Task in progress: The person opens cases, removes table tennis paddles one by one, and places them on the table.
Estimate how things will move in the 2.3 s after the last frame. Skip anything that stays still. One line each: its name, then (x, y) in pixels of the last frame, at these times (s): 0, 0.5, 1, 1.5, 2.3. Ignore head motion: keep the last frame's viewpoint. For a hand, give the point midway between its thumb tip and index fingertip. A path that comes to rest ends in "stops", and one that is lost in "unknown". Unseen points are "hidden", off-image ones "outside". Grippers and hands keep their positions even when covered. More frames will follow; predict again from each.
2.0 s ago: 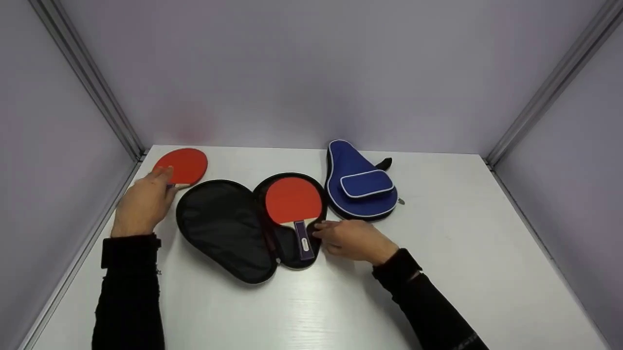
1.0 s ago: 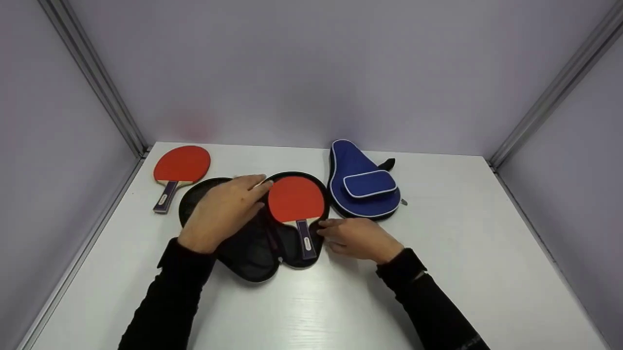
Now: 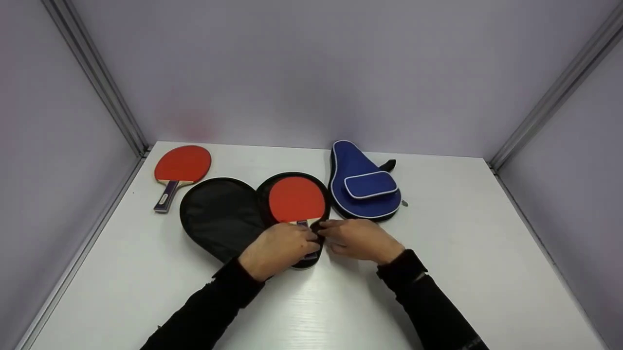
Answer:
maroon paddle case with white piping: (251, 223) (252, 223) (252, 223) (252, 213) (278, 238)
red table tennis paddle: (298, 205) (298, 205) (296, 203) (293, 196) (290, 190)
left hand: (311, 245) (308, 246) (307, 243) (299, 228) (289, 210)

